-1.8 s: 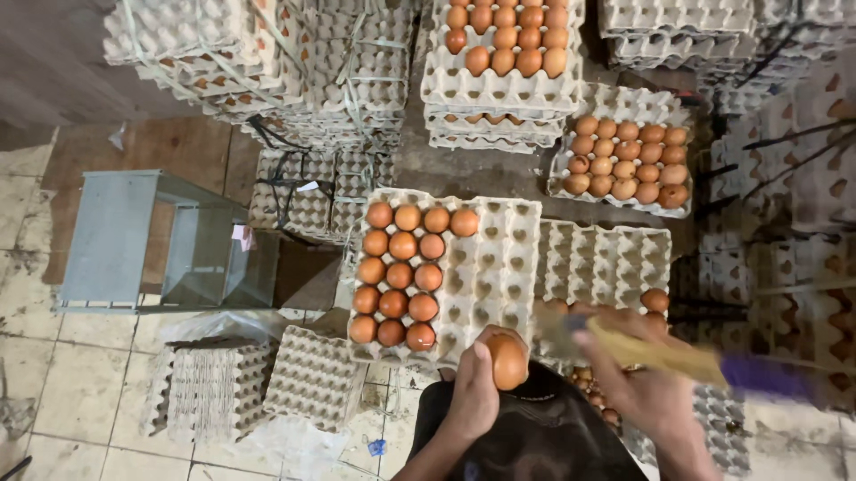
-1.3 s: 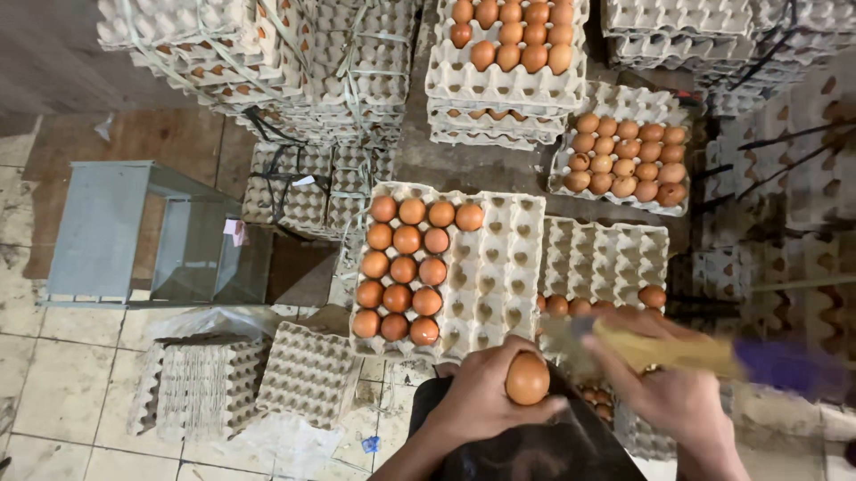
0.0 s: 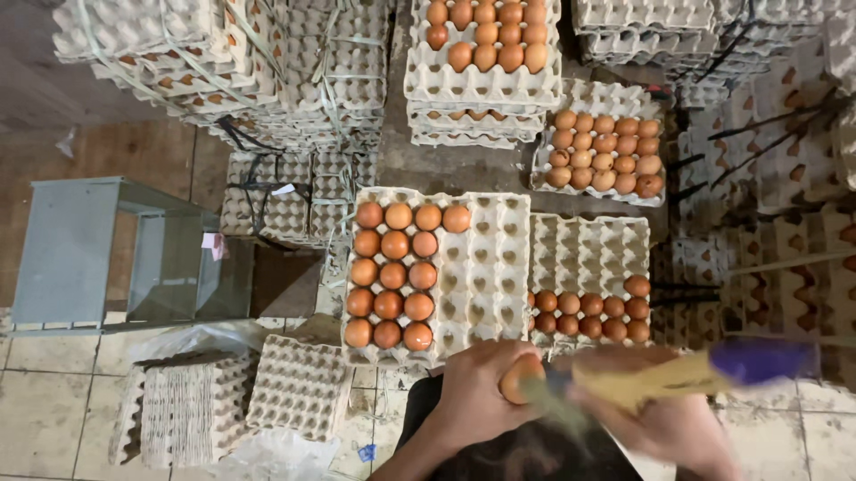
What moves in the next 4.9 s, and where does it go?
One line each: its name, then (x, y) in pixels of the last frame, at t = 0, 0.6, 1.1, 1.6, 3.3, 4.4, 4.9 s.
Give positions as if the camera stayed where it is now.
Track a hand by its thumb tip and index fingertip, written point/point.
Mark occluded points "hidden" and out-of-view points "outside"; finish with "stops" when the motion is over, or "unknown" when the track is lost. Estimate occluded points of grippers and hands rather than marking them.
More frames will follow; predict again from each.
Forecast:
paintbrush with yellow and purple handle: (662, 381) (708, 376) (693, 423) (692, 414) (670, 408) (602, 394) (640, 325)
brown egg: (522, 379) (517, 367) (517, 374) (522, 375) (525, 384) (545, 387) (607, 327)
left hand: (544, 396)/(539, 356) (550, 385)/(532, 343) (538, 378)/(522, 347) (540, 382)/(536, 346) (544, 393)/(529, 348) (570, 410)/(560, 402) (535, 351)/(550, 369)
right hand: (572, 390)/(585, 406) (624, 369)/(620, 339) (581, 412)/(582, 394) (583, 383)/(575, 361) (577, 392)/(565, 366) (546, 410)/(541, 363) (601, 351)/(600, 345)

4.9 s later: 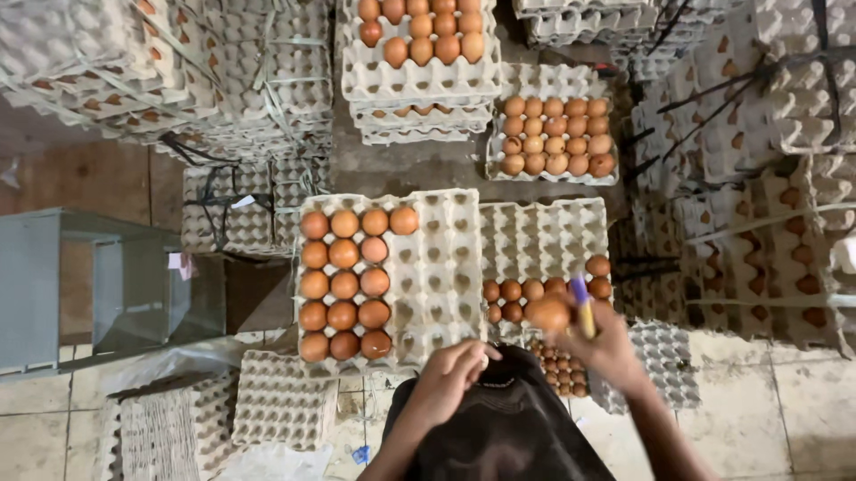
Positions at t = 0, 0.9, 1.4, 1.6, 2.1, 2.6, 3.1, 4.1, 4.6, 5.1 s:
paintbrush with yellow and purple handle: (583, 307) (578, 256) (573, 253) (576, 253) (618, 271) (616, 344) (595, 348) (603, 343) (595, 374) (567, 385)
brown egg: (548, 314) hidden hidden hidden (568, 265) stops
brown egg: (403, 220) (403, 220) (398, 216) (397, 213) (409, 259) (443, 334) (448, 349) (451, 361) (449, 365) (450, 356)
left hand: (480, 346)/(500, 361) (494, 371)/(484, 358) (415, 227)/(386, 198) (413, 222)/(393, 201) (379, 253)/(427, 260) (418, 313)/(453, 313) (425, 332)/(453, 331) (443, 358)/(458, 335) (476, 379)/(451, 341) (468, 371)/(443, 333)
right hand: (548, 337)/(547, 331) (565, 263)/(582, 258) (558, 263)/(580, 260) (564, 263)/(586, 257) (609, 258)/(585, 259) (553, 362)/(543, 341) (513, 345)/(527, 335) (520, 335)/(525, 311) (523, 407)/(506, 374) (481, 372)/(484, 360)

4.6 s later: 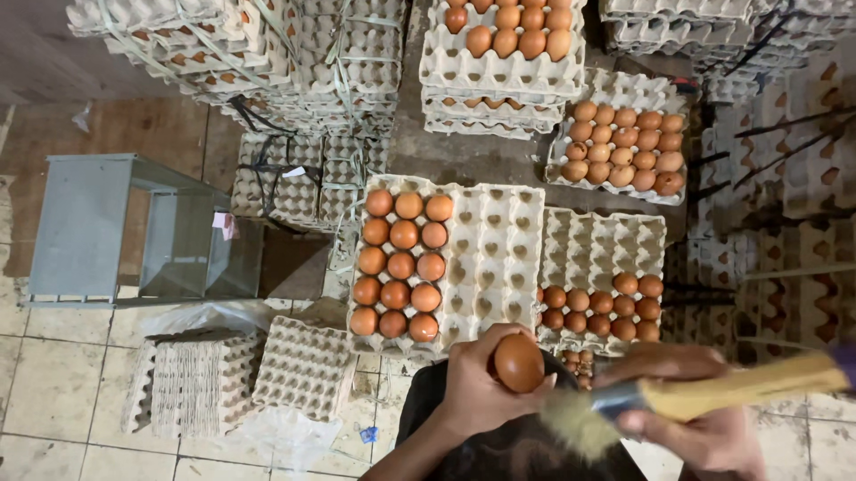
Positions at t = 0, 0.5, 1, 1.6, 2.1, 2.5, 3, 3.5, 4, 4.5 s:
paintbrush with yellow and purple handle: (702, 395) (662, 402) (682, 385) (707, 387) (694, 386) (668, 408) (673, 407) (711, 375) (691, 408) (675, 417)
brown egg: (518, 362) (516, 354) (521, 356) (518, 357) (522, 381) (525, 375) (526, 372) (516, 369) (521, 375) (527, 368)
left hand: (552, 380)/(530, 338) (541, 371)/(518, 330) (541, 363)/(519, 327) (551, 380)/(531, 325) (555, 382)/(536, 355) (532, 368)/(523, 349) (533, 364)/(525, 347) (556, 392)/(536, 341) (546, 373)/(530, 339) (544, 377)/(527, 343)
right hand: (616, 416)/(594, 380) (565, 374)/(569, 362) (581, 342)/(588, 318) (632, 386)/(627, 350) (606, 369)/(604, 344) (613, 382)/(626, 355) (580, 383)/(584, 355) (615, 352)/(619, 328) (586, 400)/(584, 368) (569, 405)/(564, 381)

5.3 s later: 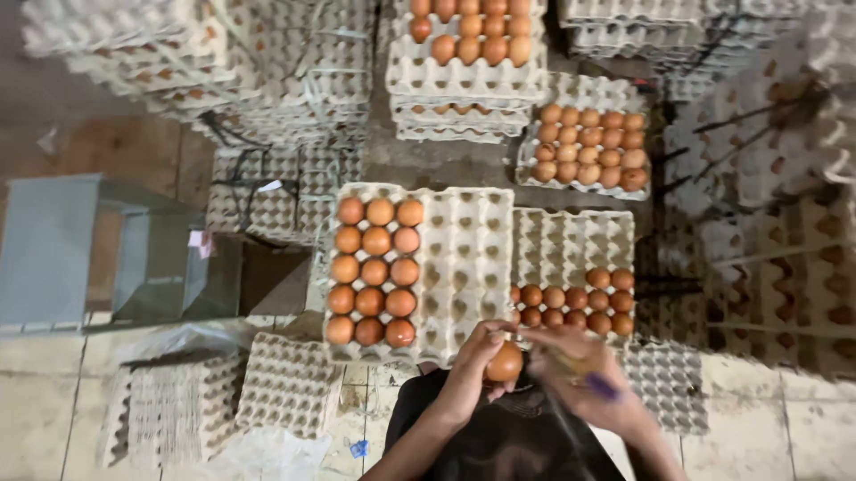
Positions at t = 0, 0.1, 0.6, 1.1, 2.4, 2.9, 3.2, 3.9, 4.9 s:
paintbrush with yellow and purple handle: (575, 367) (554, 372) (594, 332) (598, 258) (641, 275) (600, 319) (594, 375) (630, 370) (605, 360)
brown egg: (503, 362) (509, 363) (542, 327) (590, 273) (577, 275) stops
brown egg: (409, 212) (409, 212) (409, 212) (409, 212) (435, 271) (435, 325) (447, 347) (502, 351) (510, 337)
left hand: (501, 334)/(516, 330) (507, 334)/(519, 335) (503, 312)/(535, 325) (464, 286)/(463, 281) (408, 254)/(444, 245) (459, 344)/(445, 307) (468, 371)/(468, 330) (528, 369)/(518, 336) (523, 350)/(508, 313)
right hand: (536, 366)/(523, 334) (514, 388)/(513, 335) (550, 349)/(547, 310) (587, 276)/(602, 278) (627, 260)/(607, 273) (537, 339)/(536, 301) (499, 373)/(506, 341) (552, 369)/(562, 348) (546, 346)/(551, 334)

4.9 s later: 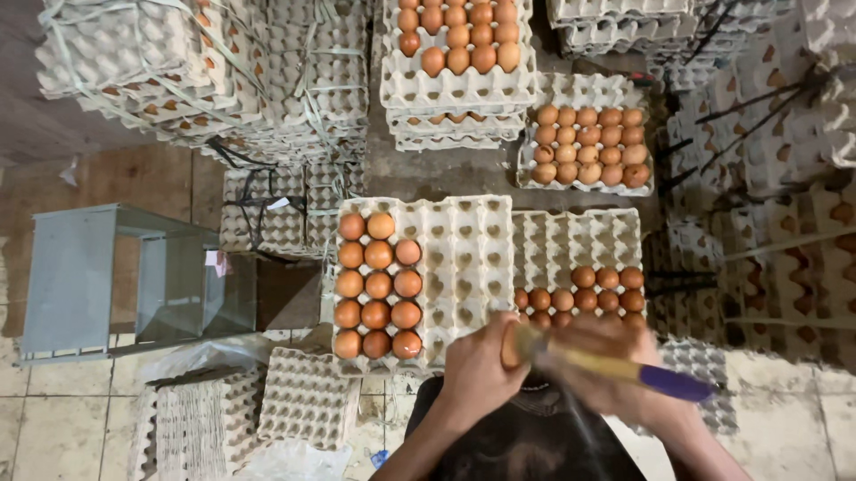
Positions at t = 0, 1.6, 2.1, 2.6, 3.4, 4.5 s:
paintbrush with yellow and purple handle: (609, 366) (628, 375) (638, 370) (639, 380) (659, 357) (650, 355)
brown egg: (514, 345) (506, 342) (513, 350) (510, 363) (506, 361) (515, 382)
left hand: (527, 358)/(511, 321) (535, 366)/(509, 319) (519, 355)/(512, 325) (526, 368)/(522, 332) (527, 370)/(519, 331) (547, 415)/(544, 355)
right hand: (548, 354)/(554, 342) (547, 372)/(543, 350) (542, 376)/(540, 366) (550, 392)/(544, 374) (562, 360)/(557, 332) (559, 364)/(551, 336)

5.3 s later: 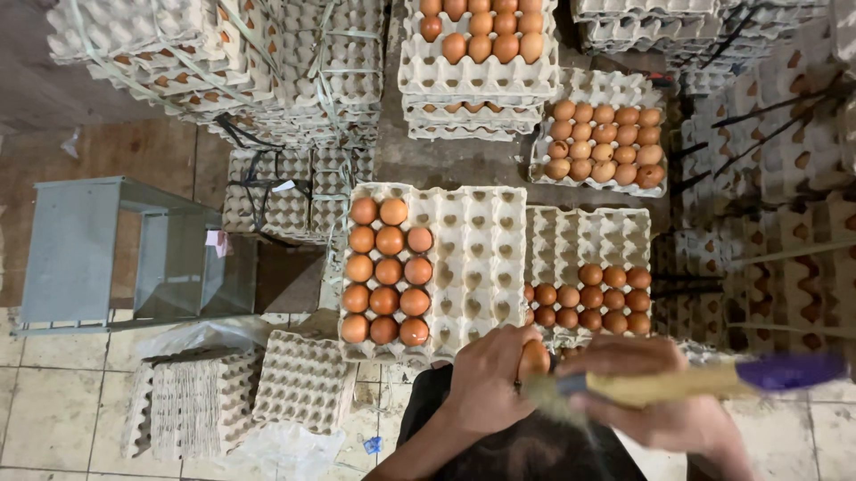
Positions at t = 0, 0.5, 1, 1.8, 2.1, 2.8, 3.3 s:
paintbrush with yellow and purple handle: (675, 383) (662, 388) (650, 415) (629, 410) (612, 425) (604, 388) (653, 353)
left hand: (541, 367)/(536, 342) (535, 356)/(525, 343) (555, 379)/(530, 330) (548, 376)/(530, 342) (545, 375)/(530, 347) (531, 364)/(518, 362) (549, 375)/(532, 336)
right hand: (569, 383)/(564, 364) (565, 387)/(560, 375) (565, 386)/(557, 375) (561, 378)/(559, 360) (554, 407)/(535, 398) (550, 369)/(545, 354) (565, 349)/(564, 328)

